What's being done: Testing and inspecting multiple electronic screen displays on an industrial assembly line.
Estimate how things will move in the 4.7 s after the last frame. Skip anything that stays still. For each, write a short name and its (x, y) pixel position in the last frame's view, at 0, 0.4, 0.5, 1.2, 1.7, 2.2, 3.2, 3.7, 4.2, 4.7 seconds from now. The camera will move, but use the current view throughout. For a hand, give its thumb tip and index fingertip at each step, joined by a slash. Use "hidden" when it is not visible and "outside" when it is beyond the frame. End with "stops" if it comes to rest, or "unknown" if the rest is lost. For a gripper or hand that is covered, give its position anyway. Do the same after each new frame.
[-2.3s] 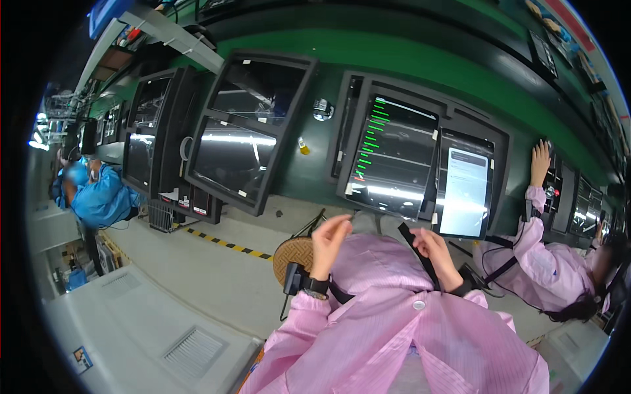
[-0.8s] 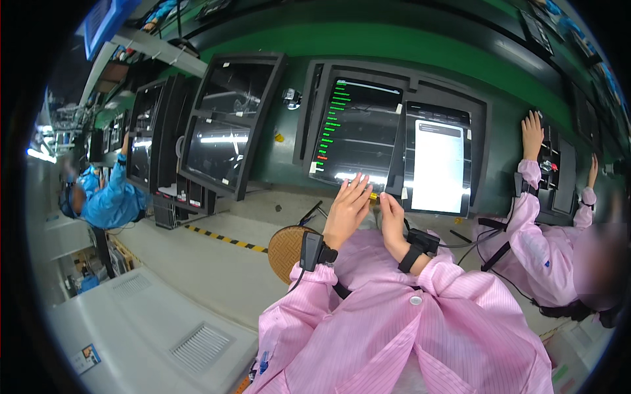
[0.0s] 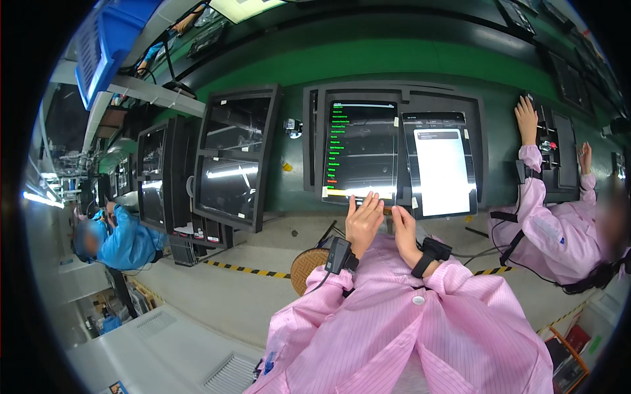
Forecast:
left hand: (380, 212)/(381, 202) (380, 212)/(382, 203) (380, 211)/(381, 201) (347, 203)/(346, 181) (323, 197)/(329, 184) (323, 173)/(327, 159) (354, 137)/(356, 126) (352, 116)/(353, 106) (360, 123)/(363, 114) (370, 210)/(379, 200)
right hand: (394, 208)/(389, 211) (396, 211)/(390, 214) (396, 212)/(391, 213) (394, 218)/(387, 224) (423, 243)/(418, 241) (451, 146)/(450, 134) (482, 182)/(488, 169) (481, 192)/(486, 181) (472, 199)/(475, 187) (474, 210)/(476, 186)

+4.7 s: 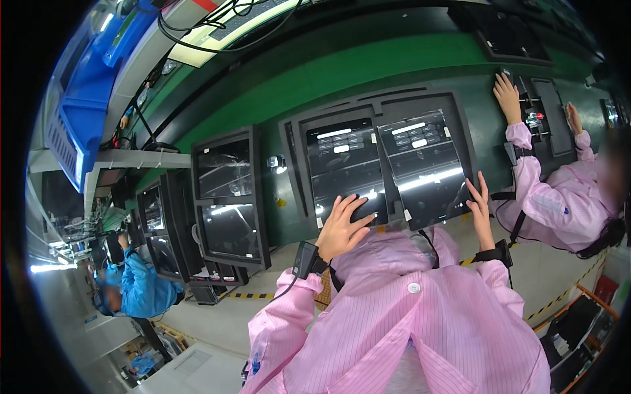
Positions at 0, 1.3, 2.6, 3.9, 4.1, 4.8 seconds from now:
small yellow test plug: hidden hidden hidden (394, 246) (490, 199) (495, 174)
black tablet: (426, 169) (426, 169) (429, 165) (425, 168) (425, 168) (436, 162)
left hand: (366, 230)/(373, 218) (338, 190)/(340, 173) (417, 197)/(423, 177) (385, 189)/(385, 167) (397, 179)/(386, 164) (311, 194)/(307, 200)
right hand: (470, 204)/(468, 180) (459, 186)/(457, 179) (478, 219)/(479, 215) (398, 249)/(393, 258) (487, 202)/(477, 203) (496, 178)/(489, 179)

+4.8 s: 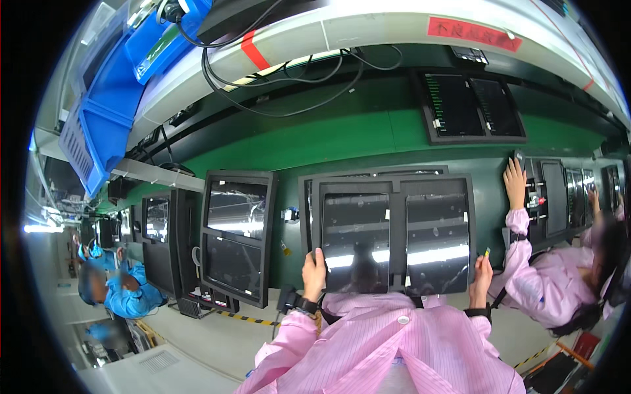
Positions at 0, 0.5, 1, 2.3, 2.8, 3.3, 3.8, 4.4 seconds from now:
black foam tray with two tablets: (396, 234) (340, 158) (290, 148) hidden (286, 128) stops
black foam tray with two tablets: (472, 106) (472, 106) (472, 106) (441, 141) (409, 185) (395, 210) stops
black foam tray with two tablets: (236, 237) (236, 237) (236, 237) (236, 237) (236, 237) (240, 236) (252, 253) (235, 250)
small yellow test plug: (487, 253) (482, 127) hidden hidden (506, 188) hidden hidden hidden
black tablet: (437, 242) (397, 141) hidden hidden (315, 121) stops
black tablet: (497, 107) (497, 107) hidden hidden (446, 181) (437, 204) stops
left hand: (318, 251)/(312, 253) (240, 175)/(248, 194) (239, 145)/(240, 150) (386, 131)/(370, 129) (333, 207)/(329, 225) (227, 170)/(227, 171) (232, 175)/(229, 188) (208, 257)/(204, 257)
right hand: (488, 258)/(481, 257) (482, 132)/(472, 139) (360, 109)/(355, 116) (508, 132)/(507, 133) (508, 189)/(501, 201) (500, 232)/(492, 234) stops

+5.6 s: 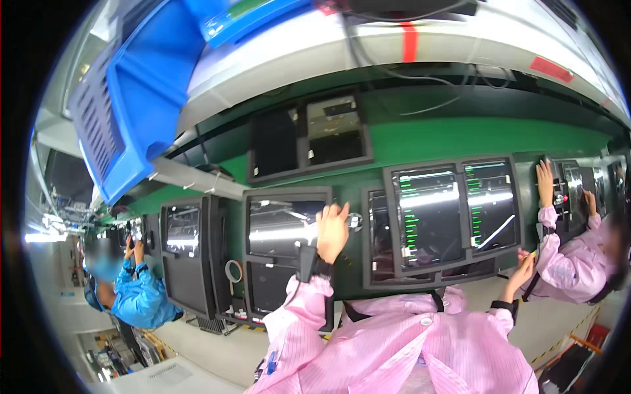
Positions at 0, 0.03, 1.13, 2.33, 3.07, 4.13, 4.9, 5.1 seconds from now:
small yellow test plug: (532, 254) (532, 260) (531, 224) (528, 231) (529, 259) (503, 256) stops
black tablet: (490, 206) (490, 206) (494, 208) (493, 204) (488, 210) (489, 222) stops
left hand: (341, 219)/(344, 204) (345, 223)/(349, 208) (461, 243)/(461, 231) (471, 225)/(454, 216) (461, 219)/(457, 212) (478, 232)/(472, 224) (496, 240)/(492, 236) (498, 241)/(494, 236)
right hand: (533, 257)/(524, 253) (531, 262)/(521, 258) (531, 225)/(522, 228) (527, 233)/(518, 236) (529, 264)/(519, 264) (504, 262)/(494, 268) stops

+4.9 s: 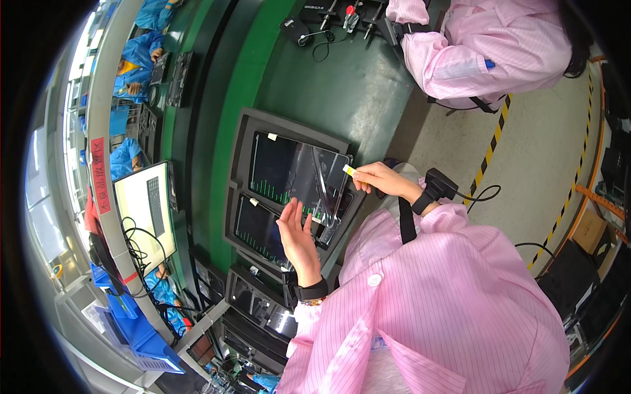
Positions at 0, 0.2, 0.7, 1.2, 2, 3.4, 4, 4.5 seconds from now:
small yellow test plug: (349, 170) (356, 165) (353, 171) (356, 167) (362, 165) (398, 182) (390, 204) (328, 251)
left hand: (277, 221)/(291, 203) (276, 222)/(290, 202) (287, 213)/(300, 195) (354, 176)/(341, 161) (358, 174)/(346, 161) (317, 219)/(308, 209) (327, 223)/(316, 211) (331, 258)/(334, 251)
right hand: (356, 174)/(361, 187) (361, 172)/(364, 185) (358, 175)/(365, 188) (360, 170)/(374, 181) (362, 153)/(360, 155) (400, 187)/(396, 173) (394, 209)/(394, 210) (335, 255)/(341, 251)

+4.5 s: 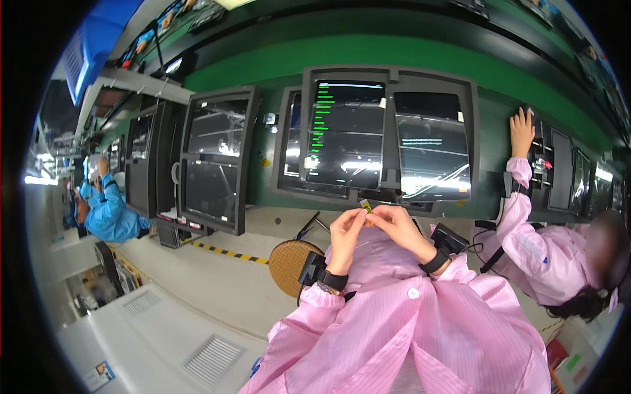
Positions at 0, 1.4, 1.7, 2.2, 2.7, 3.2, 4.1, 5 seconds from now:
small yellow test plug: (366, 206) (365, 196) (365, 194) (373, 193) (374, 192) (374, 193) (370, 191) hidden
left hand: (361, 213)/(366, 212) (366, 202)/(365, 201) (364, 200)/(364, 199) (372, 198)/(372, 196) (373, 198)/(373, 196) (363, 198)/(362, 183) (364, 188)/(363, 171) (304, 174)/(302, 159)
right hand: (370, 217)/(370, 218) (381, 192)/(376, 192) (382, 192)/(377, 192) (382, 190)/(378, 190) (383, 189)/(378, 191) (382, 190)/(377, 191) (379, 190)/(375, 191) (463, 214)/(460, 207)

